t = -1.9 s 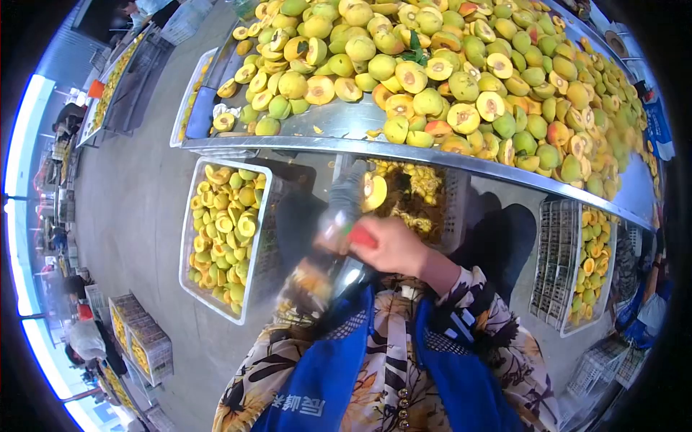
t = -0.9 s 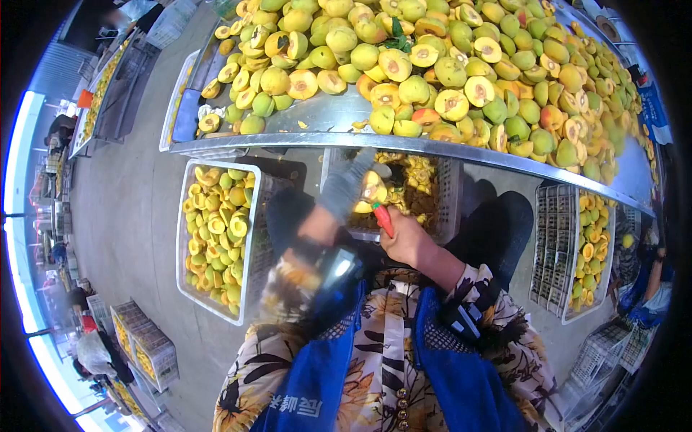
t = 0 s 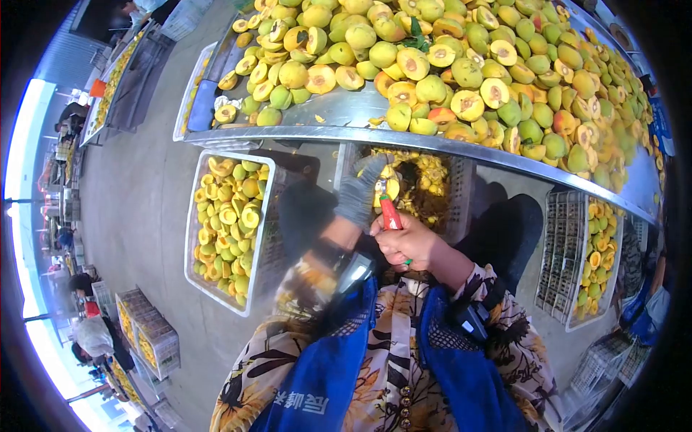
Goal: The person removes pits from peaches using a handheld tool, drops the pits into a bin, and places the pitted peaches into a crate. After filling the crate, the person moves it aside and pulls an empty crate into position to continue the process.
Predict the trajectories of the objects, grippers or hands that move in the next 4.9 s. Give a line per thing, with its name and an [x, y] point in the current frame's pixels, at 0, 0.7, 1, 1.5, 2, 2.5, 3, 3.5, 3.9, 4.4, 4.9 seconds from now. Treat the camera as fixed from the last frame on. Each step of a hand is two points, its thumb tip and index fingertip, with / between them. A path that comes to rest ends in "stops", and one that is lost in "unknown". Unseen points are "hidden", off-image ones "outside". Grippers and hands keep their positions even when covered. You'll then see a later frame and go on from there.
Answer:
red-handled pitting tool: [390, 213] [382, 212] [383, 214] [380, 212] [381, 210] [378, 206] [383, 192] [427, 198] [415, 205] [422, 187] [412, 202]
yellow peach half: [387, 189] [379, 179] [380, 178] [376, 178] [377, 175] [375, 174] [375, 163] hidden hidden hidden hidden
yellow-green peach half: [269, 118] [269, 118] [269, 118] [269, 118] [269, 118] [269, 118] [269, 118] [269, 118] [265, 114] [257, 108] [383, 186]
left hand: [385, 158]/[381, 149] [366, 150]/[365, 139] [376, 149]/[383, 156] [364, 144]/[378, 149] [369, 149]/[371, 141] [365, 145]/[358, 135] [349, 138]/[365, 140] [234, 191]/[238, 193] [280, 120]/[262, 111] [245, 106]/[256, 98] [396, 177]/[399, 167]
right hand: [377, 240]/[374, 232] [372, 242]/[370, 235] [372, 242]/[367, 231] [371, 241]/[368, 230] [370, 235]/[366, 229] [368, 229]/[368, 221] [373, 213]/[368, 207] [416, 209]/[428, 200] [410, 215]/[420, 208] [412, 199]/[415, 194] [408, 204]/[395, 216]

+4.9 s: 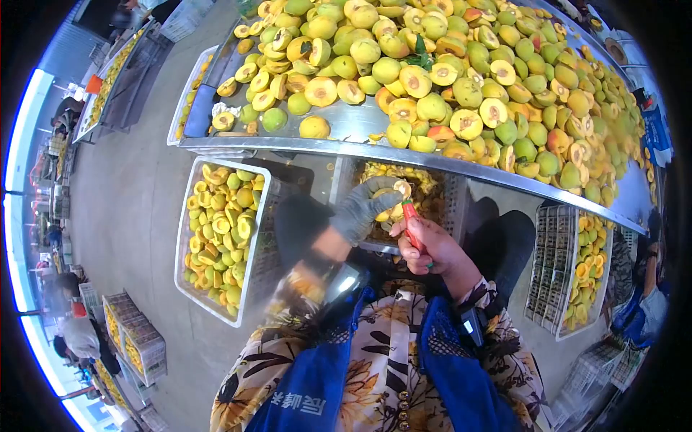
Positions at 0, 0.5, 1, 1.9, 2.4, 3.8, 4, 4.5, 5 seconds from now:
red-handled pitting tool: [412, 219] [410, 210] [418, 201] [395, 223] [389, 233] [384, 231] [397, 237] [416, 226] [401, 218]
yellow-green peach half: [383, 202] [390, 216] [385, 222] [379, 199] [383, 210] [341, 190] hidden hidden hidden
orange-yellow peach half: [315, 127] [315, 127] [315, 127] [315, 127] [315, 127] [315, 127] [315, 127] [317, 142] [320, 162]
left hand: [397, 194]/[399, 184] [374, 168]/[399, 181] [377, 171]/[393, 182] [361, 170]/[367, 164] [372, 173]/[372, 165] [325, 163]/[337, 165] [241, 185]/[245, 189] [336, 128]/[326, 127] [289, 138]/[325, 136]
right hand: [408, 221]/[394, 233] [398, 216]/[402, 202] [406, 210]/[402, 199] [388, 234]/[400, 224] [389, 246]/[390, 234] [374, 255]/[368, 244] [397, 240]/[396, 230] [409, 240]/[417, 232] [393, 228]/[400, 221]

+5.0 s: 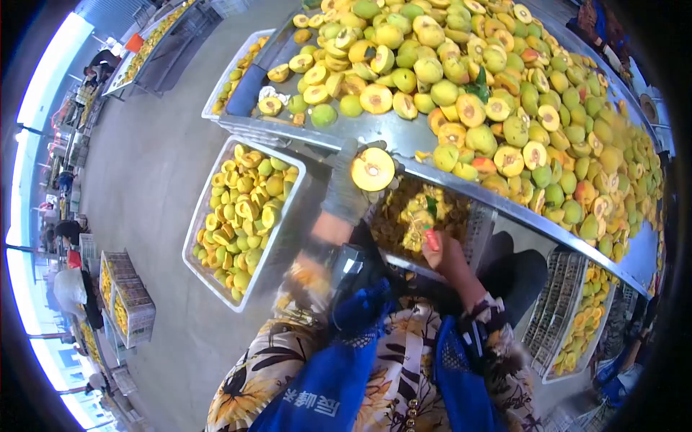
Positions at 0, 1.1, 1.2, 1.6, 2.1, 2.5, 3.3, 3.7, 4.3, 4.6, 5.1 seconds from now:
red-handled pitting tool: [431, 239] [423, 233] [422, 234] [422, 242] [418, 241] [421, 240] [415, 243] [416, 240] [428, 237] [434, 234] [438, 221]
orange-yellow peach half: [372, 170] [405, 203] [411, 206] [426, 215] [424, 218] [421, 217] [420, 215] [377, 199] hidden hidden hidden
green peach half: [323, 116] [323, 116] [323, 116] [323, 116] [323, 116] [323, 116] [323, 116] [323, 116] [335, 117] [343, 117] [409, 201]
left hand: [348, 139]/[382, 145] [391, 180]/[405, 180] [402, 180]/[412, 178] [422, 194]/[429, 190] [432, 191]/[433, 192] [428, 187]/[435, 189] [424, 192]/[414, 173] [365, 166]/[376, 173] [327, 121]/[317, 103] [335, 111]/[344, 97] [399, 169]/[415, 176]
right hand: [422, 247]/[430, 241] [411, 243]/[424, 232] [412, 244]/[425, 235] [415, 254]/[423, 246] [411, 255]/[413, 248] [416, 252]/[416, 247] [401, 267]/[396, 261] [410, 259]/[404, 252] [420, 247]/[426, 240] [422, 239]/[432, 224] [426, 225]/[437, 215]

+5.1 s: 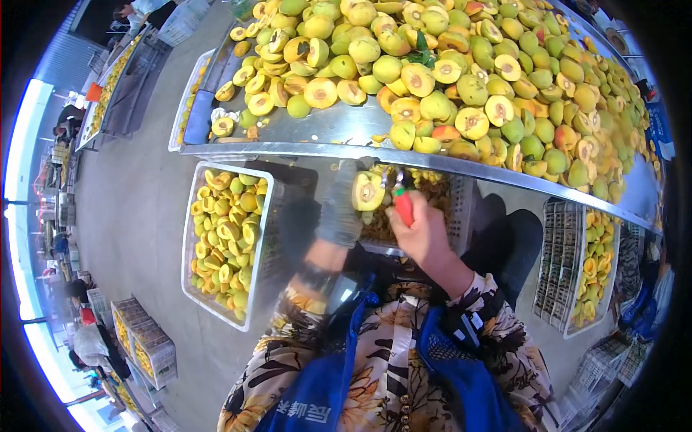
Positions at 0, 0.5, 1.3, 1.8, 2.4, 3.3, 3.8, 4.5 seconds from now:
red-handled pitting tool: [403, 205] [403, 207] [399, 220] [398, 233] [389, 226] [379, 232] [384, 232] [377, 233]
green peach half: [368, 191] [386, 220] [383, 198] [388, 210] [390, 200] [375, 203] stops
left hand: [346, 162]/[367, 164] [388, 188]/[391, 182] [369, 171]/[375, 167] [393, 178]/[397, 176] [387, 173]/[388, 173] [366, 176]/[373, 177] [371, 173]/[380, 173] [376, 172]/[379, 183]
right hand: [390, 212]/[401, 199] [394, 212]/[401, 201] [392, 230]/[402, 218] [397, 244]/[399, 233] [382, 247]/[382, 240] [371, 253]/[370, 244] [377, 255]/[374, 244] [368, 258]/[365, 250]

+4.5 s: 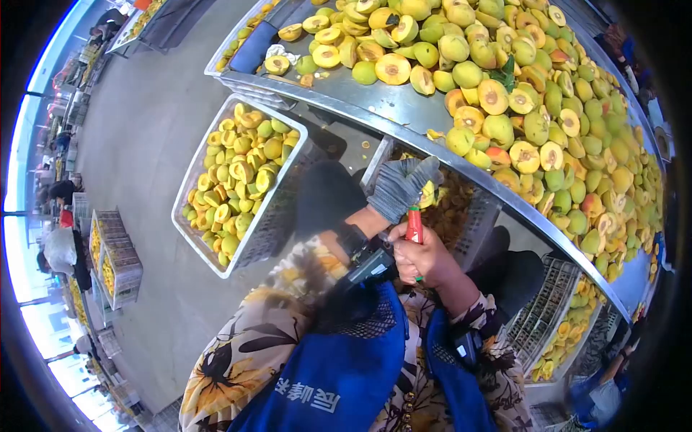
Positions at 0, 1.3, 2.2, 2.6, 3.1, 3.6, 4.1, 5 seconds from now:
red-handled pitting tool: [414, 226] [437, 225] [452, 193] [478, 170] [308, 56] [414, 115] [422, 218] [425, 237]
yellow peach half with dark center: [277, 65] hidden [430, 186] [399, 181] [310, 179] [325, 167] [395, 183] [416, 206]
crumpled white tissue: [278, 52] [279, 51] [479, 150] [465, 149] [308, 62] [274, 63] stops
left hand: [439, 166]/[434, 178] [280, 59]/[269, 47] [421, 154]/[430, 155] [395, 157]/[406, 158] [293, 158]/[310, 157] [307, 151]/[322, 145] [384, 155]/[401, 153] [425, 171]/[429, 171]
right hand: [397, 247]/[396, 238] [432, 229]/[440, 224] [429, 195]/[430, 188] [473, 173]/[495, 155] [308, 69]/[318, 60] [398, 123]/[409, 107] [411, 227]/[424, 213] [417, 250]/[419, 239]

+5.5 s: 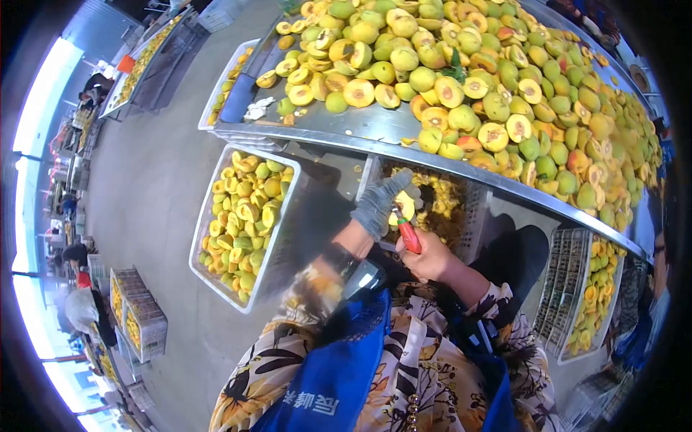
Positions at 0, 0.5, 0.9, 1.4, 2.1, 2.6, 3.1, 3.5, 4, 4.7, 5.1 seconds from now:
red-handled pitting tool: [409, 237] [404, 224] [421, 231] [420, 220] [387, 207] [386, 221] [396, 221] [406, 199] [418, 227] [395, 153] [396, 166]
yellow peach half with dark center: [402, 207] [369, 182] hidden hidden hidden hidden hidden hidden hidden hidden hidden
small green peach half: [285, 106] [285, 106] [285, 106] [278, 97] [369, 177] [374, 192] [384, 192] [383, 179] hidden hidden hidden
pale yellow peach half: [301, 95] [301, 95] [301, 95] [301, 95] [301, 95] [301, 95] [301, 95] [301, 95] [301, 95] [384, 149] [374, 177]
left hand: [406, 171]/[411, 183] [343, 151]/[361, 155] [241, 149]/[228, 144] [278, 96]/[273, 97] [347, 150]/[370, 159] [366, 165]/[375, 175] [395, 170]/[398, 177] [374, 151]/[379, 155] [269, 125]/[256, 121] [390, 162]/[373, 123] [374, 155]/[377, 153]
right hand: [402, 252]/[399, 245] [399, 250]/[392, 241] [419, 243]/[424, 231] [416, 230]/[423, 218] [383, 217]/[388, 206] [383, 234]/[382, 226] [392, 242]/[384, 234] [407, 218]/[397, 213] [415, 238]/[422, 230] [380, 163]/[383, 148] [388, 177]/[395, 157]

